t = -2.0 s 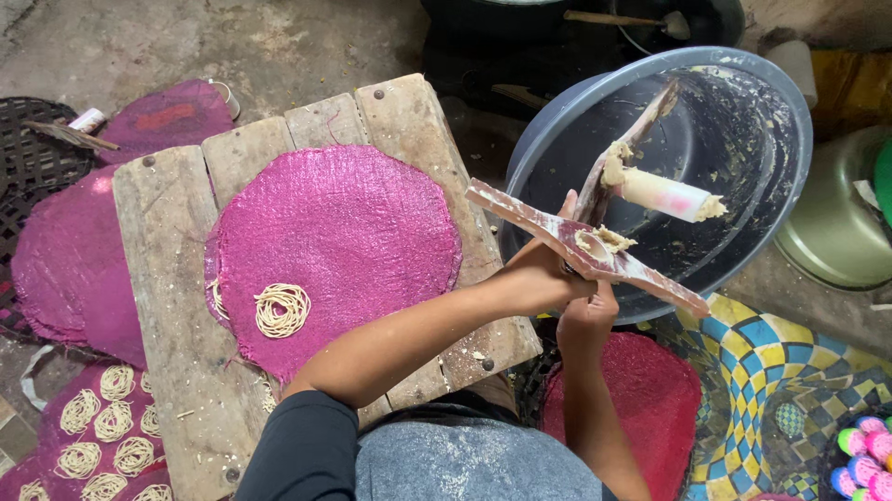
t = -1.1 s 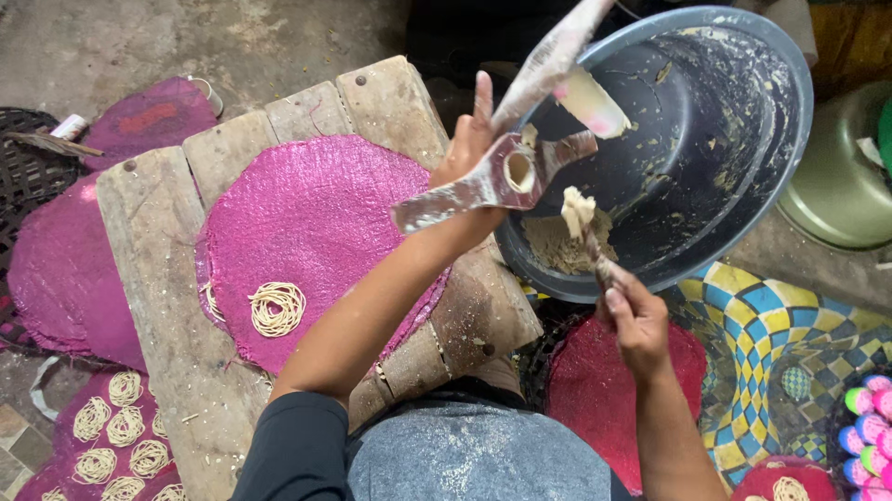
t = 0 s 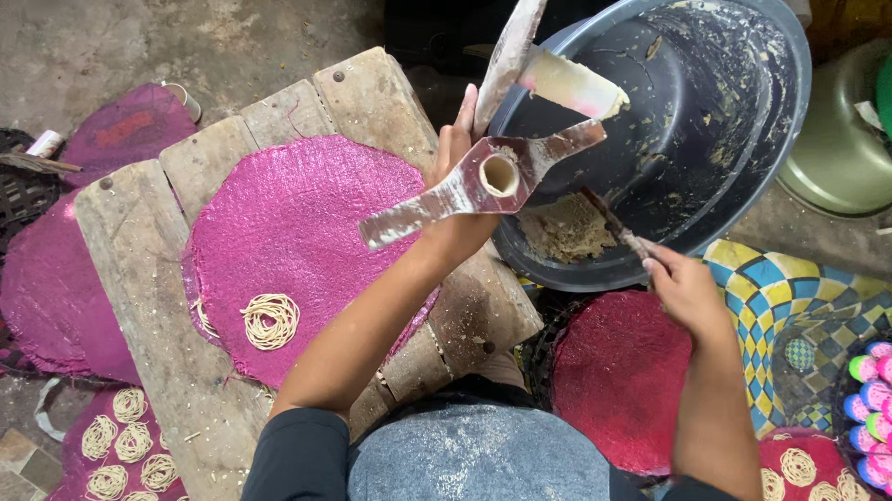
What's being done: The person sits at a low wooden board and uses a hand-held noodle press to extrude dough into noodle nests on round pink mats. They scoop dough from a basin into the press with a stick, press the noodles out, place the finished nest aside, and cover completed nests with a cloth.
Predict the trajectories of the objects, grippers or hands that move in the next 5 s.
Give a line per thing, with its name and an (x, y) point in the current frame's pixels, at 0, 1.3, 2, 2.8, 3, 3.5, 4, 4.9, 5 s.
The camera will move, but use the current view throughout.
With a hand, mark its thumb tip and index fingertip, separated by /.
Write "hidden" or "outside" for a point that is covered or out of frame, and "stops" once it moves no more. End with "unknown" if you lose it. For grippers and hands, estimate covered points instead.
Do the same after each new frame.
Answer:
wooden hand-held noodle press: (498, 164) (425, 168) (351, 264) (266, 292) (275, 284) (261, 279) (210, 280) (210, 248) (179, 299)
flat wooden dough stick: (626, 235) (611, 241) (273, 320) (218, 339) (164, 371) (175, 332) (190, 309) (466, 224) (559, 206)
left hand: (522, 167)/(475, 97) (447, 186)/(427, 142) (371, 292)/(366, 266) (300, 293)/(253, 247) (302, 285)/(249, 242) (286, 281)/(222, 238) (247, 277)/(200, 246) (260, 264)/(226, 246) (233, 303)/(226, 299)
right hand: (645, 262)/(638, 242) (652, 252)/(626, 235) (380, 259)/(348, 246) (369, 271)/(320, 246) (324, 276)/(278, 250) (353, 257)/(317, 229) (334, 260)/(312, 232) (507, 263)/(488, 238) (563, 246)/(553, 222)

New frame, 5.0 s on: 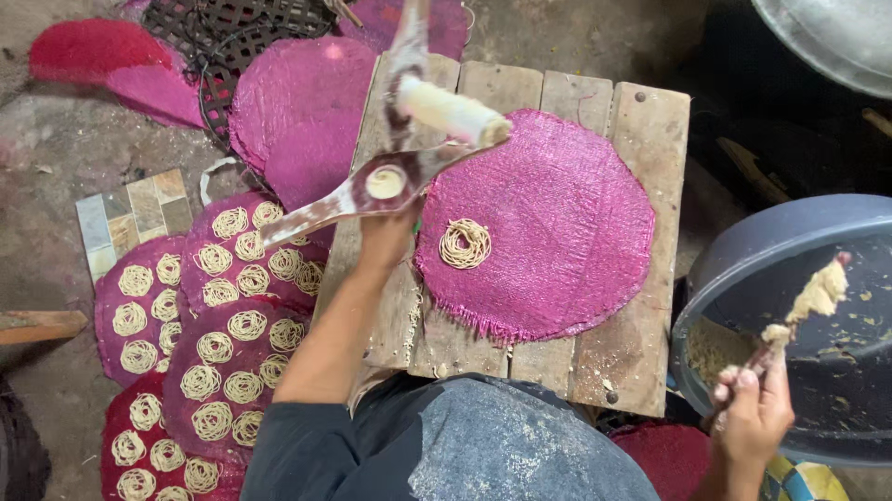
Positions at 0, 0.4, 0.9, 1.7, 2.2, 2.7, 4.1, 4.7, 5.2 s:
wooden hand-held noodle press: (390, 173) (335, 231) (350, 232) (352, 232) (352, 232) (345, 231) (580, 279) (564, 255) (564, 251)
flat wooden dough stick: (780, 334) (711, 386) stops
left hand: (422, 204)/(417, 197) (371, 241)/(361, 228) (382, 237)/(369, 216) (385, 240)/(374, 222) (385, 239)/(373, 221) (382, 245)/(376, 236) (548, 334)/(585, 262) (459, 165)/(480, 167) (462, 159)/(484, 161)
right hand: (730, 364)/(734, 338) (544, 274)/(547, 257) (485, 237)/(486, 226) (506, 228)/(508, 220) (497, 227)/(501, 217) (775, 325)/(785, 302) (671, 329)/(600, 285) (625, 287)/(617, 298) (616, 280)/(608, 315)

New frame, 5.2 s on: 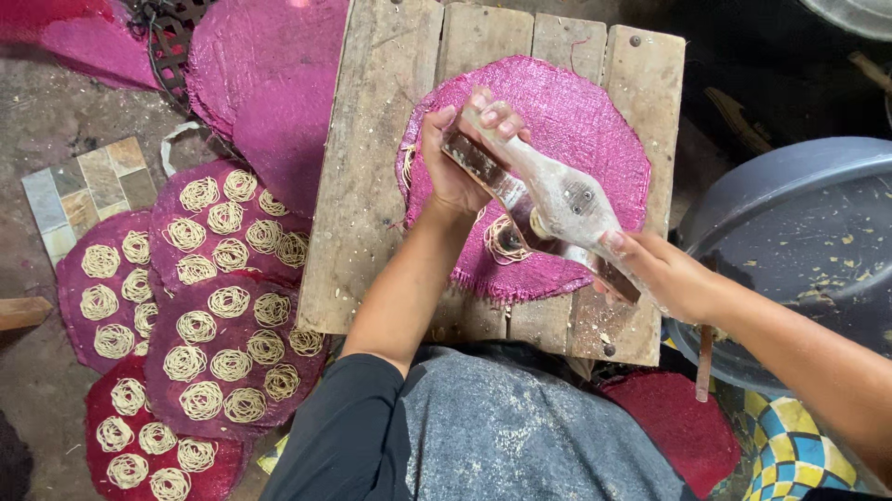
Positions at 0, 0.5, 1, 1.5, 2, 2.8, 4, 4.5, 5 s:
wooden hand-held noodle press: (562, 206) (579, 194) (605, 196) (618, 199) (614, 195) (650, 178) (560, 146) (571, 120) (570, 108)
left hand: (453, 109)/(476, 111) (486, 122)/(519, 138) (498, 176)/(521, 145) (517, 80)/(543, 108) (515, 86)/(539, 109) (563, 162)/(564, 155) (443, 61)/(472, 78) (503, 84)/(525, 111) (491, 117)/(491, 92)
right hand: (614, 234)/(604, 271) (625, 224)/(607, 242) (655, 238)/(622, 263) (667, 234)/(653, 274) (659, 225)/(650, 260) (690, 216)/(667, 217) (599, 165)/(602, 178) (614, 145)/(619, 139) (608, 139)/(596, 144)

